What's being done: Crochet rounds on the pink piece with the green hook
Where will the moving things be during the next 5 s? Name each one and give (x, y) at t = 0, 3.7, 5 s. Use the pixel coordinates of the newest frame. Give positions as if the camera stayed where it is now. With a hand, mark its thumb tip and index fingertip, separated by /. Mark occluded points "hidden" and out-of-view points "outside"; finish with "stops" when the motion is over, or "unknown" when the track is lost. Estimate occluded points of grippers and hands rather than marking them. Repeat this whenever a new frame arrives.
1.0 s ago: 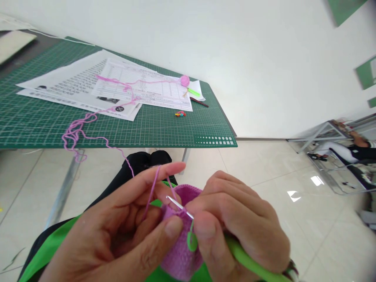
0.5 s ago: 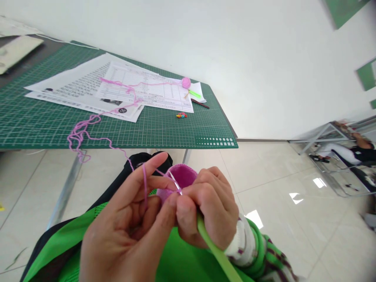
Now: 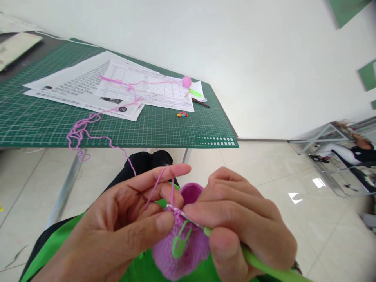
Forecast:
pink crocheted piece: (181, 235) (199, 241) hidden
left hand: (171, 196)/(174, 161) (184, 231)/(163, 152) unknown

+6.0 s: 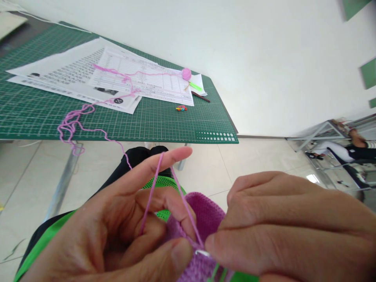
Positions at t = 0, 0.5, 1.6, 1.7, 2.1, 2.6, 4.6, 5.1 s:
pink crocheted piece: (191, 202) (183, 175) (190, 233) (192, 233) (190, 231) (185, 206) (198, 222) (196, 217)
green-handled crochet hook: (247, 274) hidden (232, 249) (232, 247) (228, 237) (224, 239) (232, 233) (232, 235)
pink yarn strand: (145, 177) (138, 174) (145, 178) (149, 180) (153, 182) (145, 175) (164, 178) (156, 173)

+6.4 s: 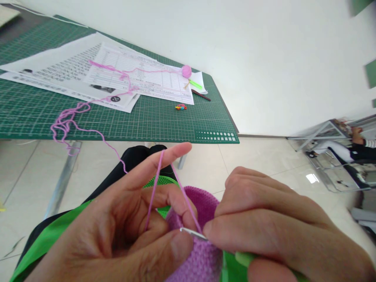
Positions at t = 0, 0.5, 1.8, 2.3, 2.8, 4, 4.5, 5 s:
pink crocheted piece: (197, 237) (196, 241) (181, 230) (193, 238) (190, 243) (177, 220) (180, 249) (181, 258)
green-handled crochet hook: (246, 259) hidden hidden hidden hidden (218, 260) hidden hidden
pink yarn strand: (157, 180) (157, 185) (141, 181) (150, 185) (151, 185) (148, 179) (155, 184) (155, 191)
left hand: (190, 237)/(169, 152) (184, 241)/(163, 158) (172, 223)/(158, 155) (179, 233)/(163, 159) (179, 233)/(165, 161) (169, 211)/(163, 158) (170, 218)/(172, 160) (186, 248)/(182, 171)
right hand: (142, 228)/(210, 269) (183, 248)/(209, 267) unknown

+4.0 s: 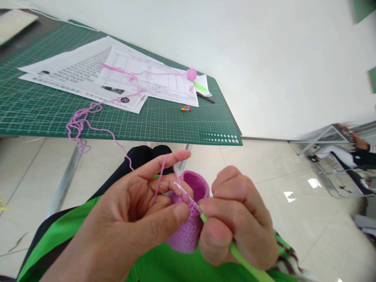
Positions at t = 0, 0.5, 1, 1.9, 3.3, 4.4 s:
pink crocheted piece: (188, 215) (192, 242) (196, 248) (208, 236) (205, 241) (207, 247)
green-handled crochet hook: (233, 248) (236, 259) hidden (248, 253) hidden hidden
pink yarn strand: (160, 176) (167, 181) (170, 187) (174, 185) (160, 179) (166, 181)
left hand: (183, 205)/(172, 157) (184, 212)/(181, 159) (203, 237)/(192, 169) (207, 234)/(187, 162) (202, 242)/(191, 145) (196, 253)/(173, 158)

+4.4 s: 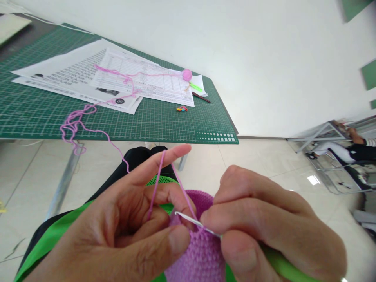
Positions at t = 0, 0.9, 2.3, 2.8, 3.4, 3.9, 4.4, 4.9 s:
pink crocheted piece: (197, 241) (196, 243) (186, 222) (196, 237) (197, 244) (183, 212) (189, 216) (181, 191)
green-handled crochet hook: hidden hidden (226, 255) hidden (264, 249) (231, 247) (251, 223) (225, 240)
pink yarn strand: (158, 179) (157, 182) (146, 181) (152, 184) (155, 182) (141, 174) (152, 166) (150, 170)
left hand: (185, 247)/(166, 157) (185, 245)/(167, 157) (176, 218)/(165, 150) (172, 220)/(160, 155) (188, 235)/(171, 159) (186, 200)/(160, 145) (198, 207)/(172, 142) (192, 198)/(168, 144)

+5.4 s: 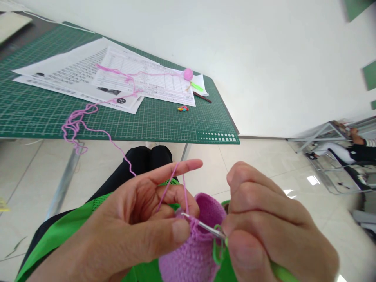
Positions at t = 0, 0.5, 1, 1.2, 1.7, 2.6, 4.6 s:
pink crocheted piece: (192, 241) (199, 247) (202, 238) (203, 237) (201, 234) (204, 243) (184, 213)
pink yarn strand: (169, 184) (171, 190) (172, 187) (174, 187) (166, 181) (166, 180) (148, 175)
left hand: (186, 211)/(184, 157) (213, 239)/(198, 169) (195, 224)/(186, 158) (201, 236)/(188, 164) (196, 212)/(183, 152) (188, 224)/(170, 150) (179, 195)/(166, 141)

